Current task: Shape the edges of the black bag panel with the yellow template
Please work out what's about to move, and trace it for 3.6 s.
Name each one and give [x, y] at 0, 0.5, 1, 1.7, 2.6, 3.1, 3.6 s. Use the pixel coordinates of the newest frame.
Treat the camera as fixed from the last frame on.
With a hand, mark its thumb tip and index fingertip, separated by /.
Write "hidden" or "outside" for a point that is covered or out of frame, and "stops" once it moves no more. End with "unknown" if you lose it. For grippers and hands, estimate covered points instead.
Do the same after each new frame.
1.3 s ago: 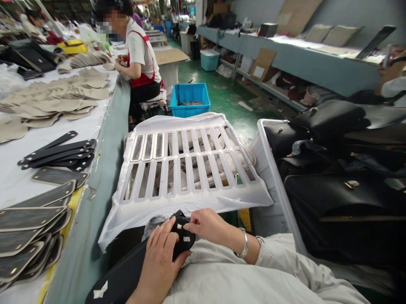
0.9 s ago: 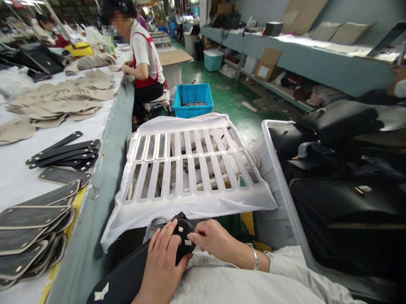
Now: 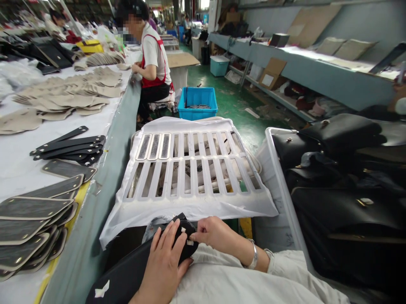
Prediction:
black bag with oval base panel: [142, 265] [136, 274] [131, 269] [129, 271] [127, 273] [129, 273] [132, 276]
left hand: [183, 253]/[186, 237] outside outside outside outside [83, 300]/[84, 294] outside/[87, 285]
right hand: [192, 237]/[202, 239] [137, 287]/[131, 256] outside/[93, 278] outside/[94, 279] outside/[92, 285] outside/[100, 274] [154, 291]/[139, 246]

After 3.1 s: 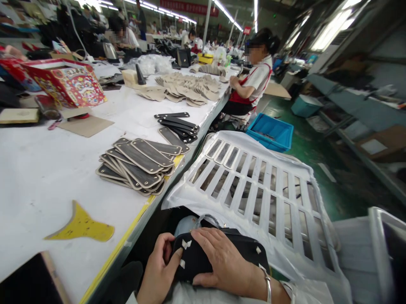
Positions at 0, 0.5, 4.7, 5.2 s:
left hand: [180, 248]/[175, 242] [196, 264]/[195, 241] unknown
right hand: [198, 291]/[194, 238] [232, 292]/[224, 239] unknown

